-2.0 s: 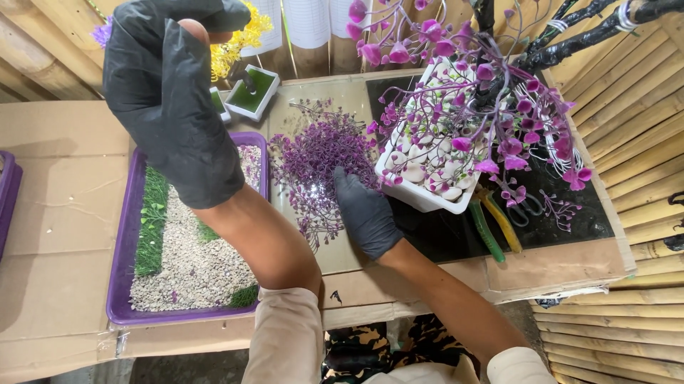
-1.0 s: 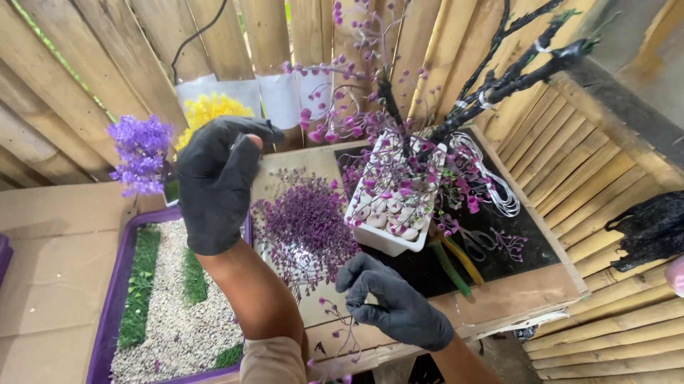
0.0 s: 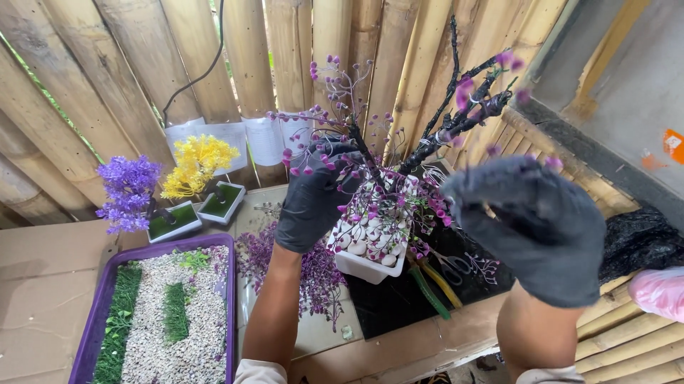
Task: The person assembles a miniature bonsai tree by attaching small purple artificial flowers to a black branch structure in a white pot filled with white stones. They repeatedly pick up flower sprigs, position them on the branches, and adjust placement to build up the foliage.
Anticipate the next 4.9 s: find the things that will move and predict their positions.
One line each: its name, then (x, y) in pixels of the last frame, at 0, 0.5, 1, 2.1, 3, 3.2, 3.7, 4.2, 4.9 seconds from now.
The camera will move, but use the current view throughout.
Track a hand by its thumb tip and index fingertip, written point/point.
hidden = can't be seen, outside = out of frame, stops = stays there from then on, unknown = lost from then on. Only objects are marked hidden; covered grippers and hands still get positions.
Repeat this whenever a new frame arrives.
purple flower sprig: (486, 101) (385, 28) (382, 24) (367, 41) (362, 39) (355, 36) (333, 50) (363, 37) (355, 43)
left hand: (339, 164)/(341, 143) (338, 172)/(338, 146) (355, 172)/(361, 158) (349, 178)/(356, 160) (321, 180)/(346, 162) (320, 179)/(347, 161) (334, 174)/(348, 157) (329, 179)/(345, 158) (347, 169)/(348, 167)
right hand: (453, 214)/(466, 192) (378, 92)/(381, 88) (366, 91)/(375, 92) (366, 102)/(373, 96) (363, 107)/(368, 101) (366, 105)/(367, 103) (369, 102)/(364, 107) (365, 111)/(369, 103) (387, 114)/(388, 102)

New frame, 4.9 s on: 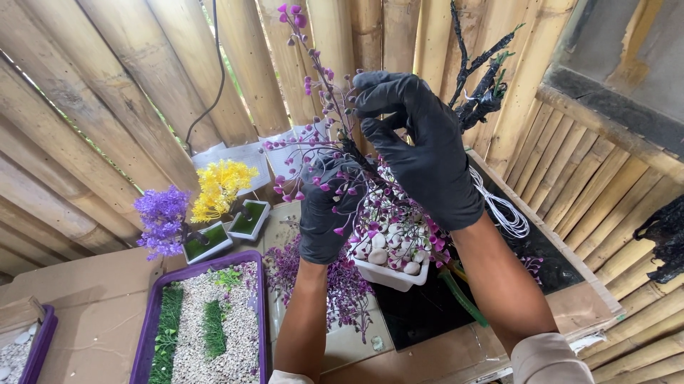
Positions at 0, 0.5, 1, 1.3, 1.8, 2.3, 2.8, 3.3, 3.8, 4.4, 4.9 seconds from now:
left hand: (346, 176)/(347, 174) (349, 176)/(339, 184) (354, 180)/(344, 184) (348, 175)/(347, 178) (355, 179)/(347, 184) (346, 177)/(351, 164) (343, 176)/(350, 163) (349, 177)/(350, 169) (339, 194)/(334, 163) (242, 198)/(250, 199) (272, 246)/(277, 239)
right hand: (365, 119)/(361, 108) (361, 126)/(341, 110) (351, 129)/(342, 115) (351, 115)/(352, 104) (328, 109)/(332, 89) (345, 98)/(341, 75) (343, 106)/(343, 85) (343, 109)/(346, 75) (389, 143)/(380, 108) (380, 335)/(377, 324) (310, 298)/(309, 273)

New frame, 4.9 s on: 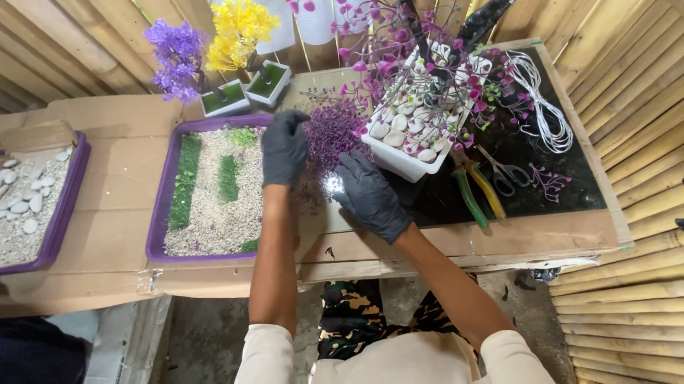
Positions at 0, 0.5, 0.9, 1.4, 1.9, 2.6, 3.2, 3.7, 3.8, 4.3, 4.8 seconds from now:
purple flower sprig: hidden hidden hidden hidden hidden hidden (265, 105) (277, 114) (277, 114) (246, 98) (219, 84)
pile of purple flower sprigs: (331, 139) (308, 131) (305, 140) (305, 152) (300, 145) (301, 155) (296, 159) (287, 161) (289, 163) (288, 167) (290, 172)
left hand: (302, 128)/(308, 121) (300, 151)/(298, 139) (285, 114)/(278, 111) (295, 122)/(290, 120) (295, 109)/(291, 106) (291, 132)/(291, 125) (257, 88)/(254, 98) (277, 111)/(273, 111) (277, 113)/(273, 112) (244, 90)/(242, 95) (199, 68)/(194, 76)
right hand: (333, 192)/(337, 166) (305, 131)/(311, 113) (312, 133)/(317, 125) (309, 136)/(314, 131) (305, 133)/(311, 93) (305, 130)/(318, 113) (311, 137)/(328, 110) (283, 149)/(288, 129) (285, 152)/(286, 137) (288, 167)/(293, 156) (308, 158)/(294, 155)

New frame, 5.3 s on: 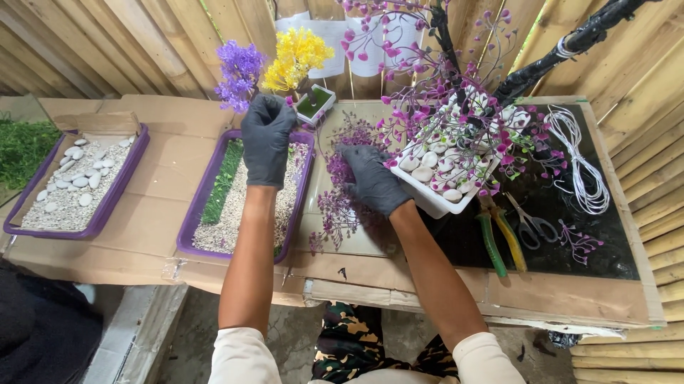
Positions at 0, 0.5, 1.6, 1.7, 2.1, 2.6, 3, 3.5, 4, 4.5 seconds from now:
purple flower sprig: (291, 107) (282, 127) (292, 151) (256, 119) outside outside outside outside outside outside
pile of purple flower sprigs: (344, 187) (379, 177) stops
left hand: (296, 104)/(290, 111) (282, 116)/(276, 121) (327, 158)/(320, 150) (312, 139)/(303, 130) outside outside outside outside outside outside
right hand: (345, 186)/(341, 149) (328, 170)/(328, 153) (329, 178)/(330, 169) (329, 196)/(330, 178) (480, 147)/(503, 117) (473, 108)/(523, 59) (468, 106)/(520, 61) (460, 117)/(506, 65) (456, 125)/(499, 64) (451, 127)/(495, 67)

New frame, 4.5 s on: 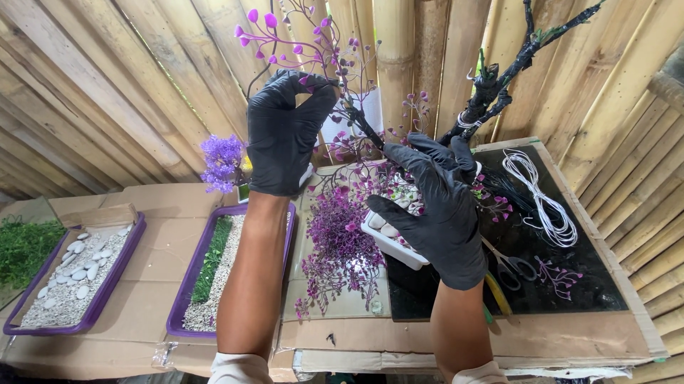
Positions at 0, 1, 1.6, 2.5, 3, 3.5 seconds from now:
purple flower sprig: (284, 44) (292, 47) (301, 58) (314, 53) (299, 55) (297, 55)
left hand: (332, 90)/(330, 88) (337, 99)/(333, 95) (338, 94)/(336, 89) (336, 98)/(338, 90) (329, 104)/(307, 104) (334, 97)/(335, 92)

